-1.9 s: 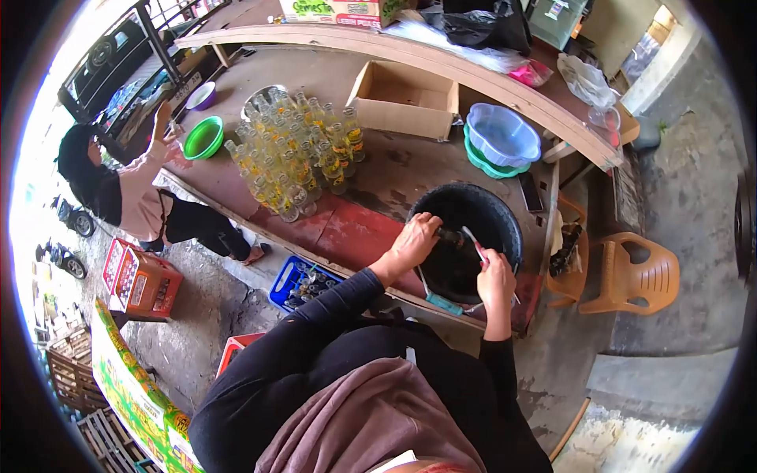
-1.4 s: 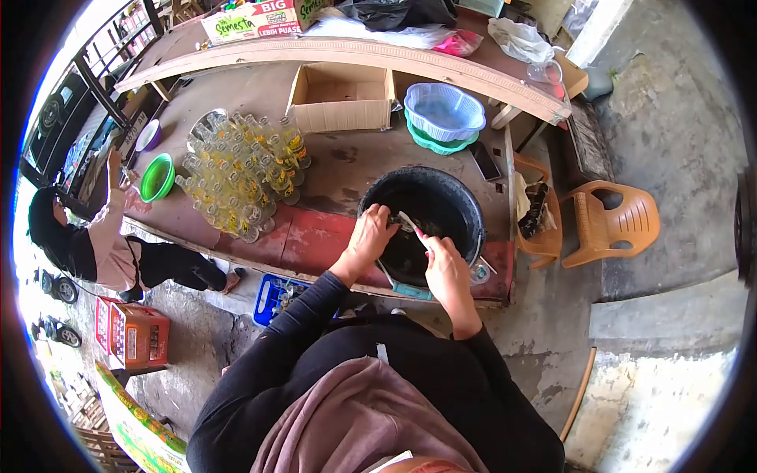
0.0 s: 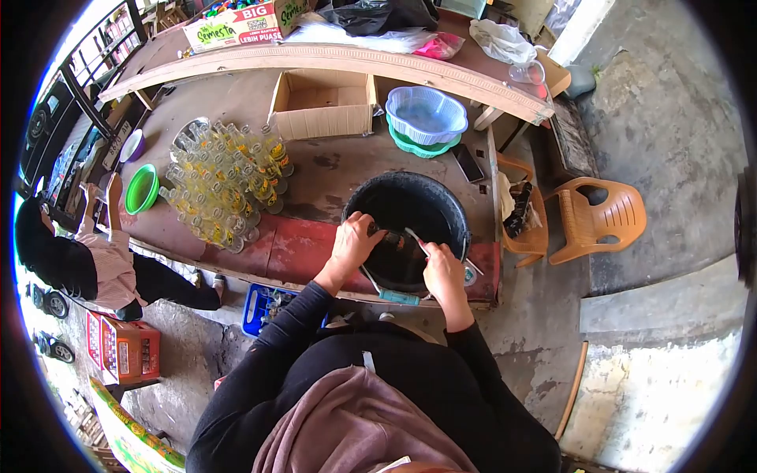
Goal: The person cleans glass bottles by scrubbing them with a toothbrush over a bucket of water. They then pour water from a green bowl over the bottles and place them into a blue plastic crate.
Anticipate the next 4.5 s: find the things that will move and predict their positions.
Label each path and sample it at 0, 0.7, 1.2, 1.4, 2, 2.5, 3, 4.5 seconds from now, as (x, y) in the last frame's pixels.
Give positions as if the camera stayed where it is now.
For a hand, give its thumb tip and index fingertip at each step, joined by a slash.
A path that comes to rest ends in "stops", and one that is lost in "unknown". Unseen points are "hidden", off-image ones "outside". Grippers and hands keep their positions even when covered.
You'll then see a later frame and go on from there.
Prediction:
pink and white toothbrush: (421, 242) (418, 247) (401, 239) (421, 233) (399, 240) (420, 238) (405, 235) (407, 231)
right hand: (429, 252)/(425, 242) (428, 259)/(423, 247) (414, 258)/(411, 246) (429, 248)/(426, 237) (415, 262)/(412, 250) (430, 253)/(428, 241) (418, 254)/(414, 241) (420, 245)/(415, 234)

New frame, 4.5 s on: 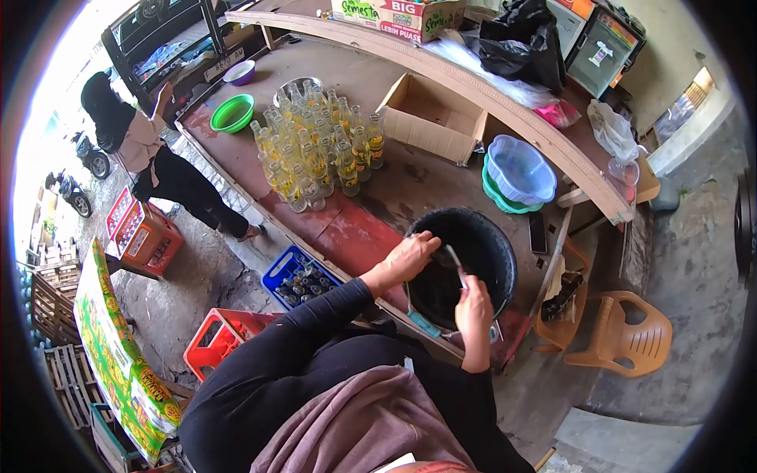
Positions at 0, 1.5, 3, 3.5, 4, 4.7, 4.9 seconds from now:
pink and white toothbrush: (460, 268) (469, 266) (460, 270) (455, 261) (472, 262) (499, 279) (487, 277)
glass bottle with yellow label: (445, 258) (439, 253) (432, 250) (441, 255) (461, 264) (453, 257) (449, 262)
left hand: (430, 256)/(435, 244) (421, 248)/(424, 238) (422, 246)/(421, 232) (442, 234)/(445, 222) (474, 229)/(475, 227) (435, 234)/(444, 226) (423, 236)/(434, 228)
right hand: (466, 286)/(466, 275) (470, 288)/(473, 278) (465, 284)/(465, 275) (460, 284)/(461, 274) (491, 279)/(482, 267) (510, 298)/(513, 284) (497, 294)/(499, 281)

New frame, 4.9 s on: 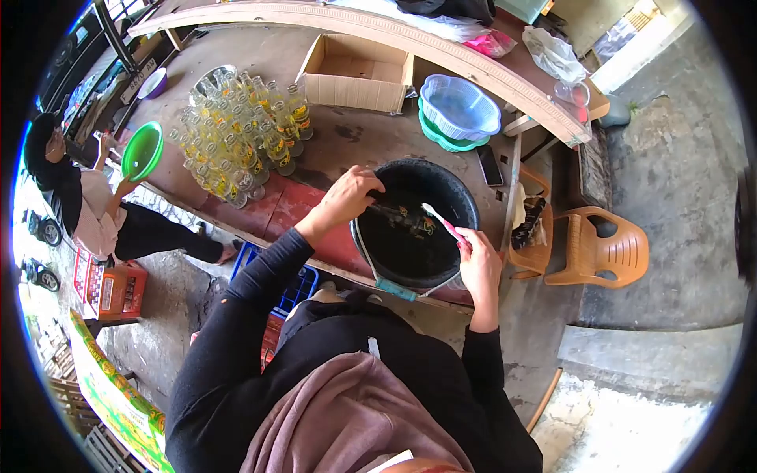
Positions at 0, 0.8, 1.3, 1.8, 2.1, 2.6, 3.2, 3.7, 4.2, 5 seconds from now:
pink and white toothbrush: (448, 226) (508, 234) (474, 271) (474, 249) stops
green plastic bowl: (142, 151) (142, 151) (270, 238) (304, 255) (288, 263) (372, 285) (590, 382) (637, 360) (661, 292) (650, 214)
left hand: (370, 199)/(379, 188) (209, 265)/(223, 275) (265, 273)/(263, 262) (271, 289)/(273, 274) (249, 296)/(254, 279) (299, 295)/(310, 284) (535, 340)/(542, 335) (595, 329)/(595, 325) (624, 275)/(621, 274) (611, 213)/(608, 212)
right hand: (463, 240)/(462, 227) (510, 251)/(512, 239) (486, 249)/(484, 238) (493, 279)/(503, 266) (484, 310)/(495, 297) (476, 366)/(491, 344) (582, 393)/(565, 379) (604, 372)/(625, 370) (631, 310)/(636, 304) (624, 235)/(623, 234)

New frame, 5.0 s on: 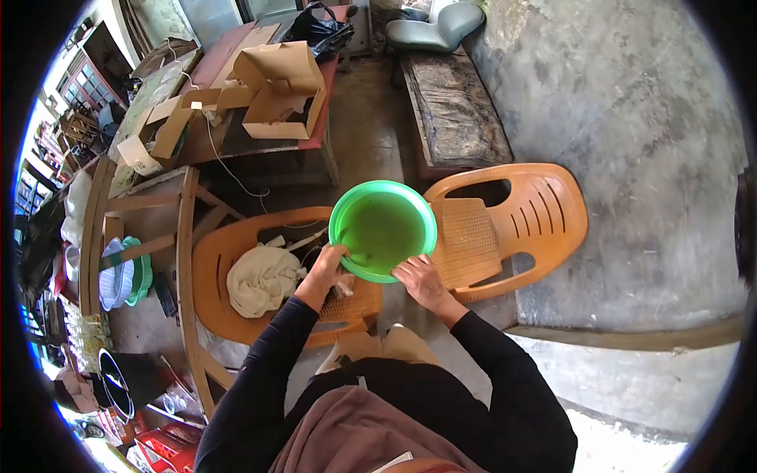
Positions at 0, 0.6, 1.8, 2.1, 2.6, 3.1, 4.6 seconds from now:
green plastic bowl: (382, 231) (373, 147) (389, 120) (393, 150) (413, 284) (385, 417) outside
left hand: (347, 247)/(353, 241) (350, 199)/(349, 196) (365, 216)/(361, 214) (349, 258)/(344, 247) (299, 399)/(291, 391) (320, 459)/(313, 452) outside
right hand: (400, 272)/(397, 271) (379, 217)/(375, 213) (394, 161)/(393, 153) (398, 191)/(395, 185) (421, 292)/(418, 284) (415, 380)/(408, 377) (189, 438)/(181, 435)

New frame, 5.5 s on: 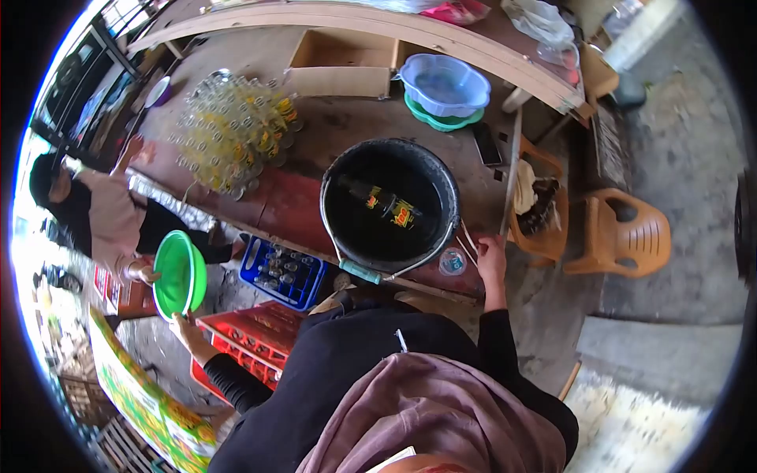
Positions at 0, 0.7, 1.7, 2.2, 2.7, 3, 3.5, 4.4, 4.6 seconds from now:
pink and white toothbrush: (470, 240) (471, 242) (420, 212) (402, 200) (373, 206) (390, 203) (371, 202) (370, 203) (398, 201)
glass bottle with yellow label: (386, 203) (383, 203) (374, 197) (364, 197) (370, 193) (358, 199) (356, 200) (364, 196) (368, 197)
green plastic bowl: (179, 276) (135, 115) stops
left hand: (169, 307)/(175, 302) (336, 185)/(349, 167) (350, 191)/(349, 175) (343, 202)/(338, 187) (345, 202)/(339, 189) (344, 206)/(343, 194) (346, 207)/(345, 195) (354, 197)/(349, 183) (353, 199)/(351, 184)
right hand: (478, 243)/(480, 238) (477, 246)/(480, 241) (431, 218)/(434, 216) (417, 220)/(414, 207) (396, 222)/(392, 207) (403, 220)/(398, 211) (388, 217)/(387, 208) (385, 222)/(383, 208) (401, 217)/(400, 204)

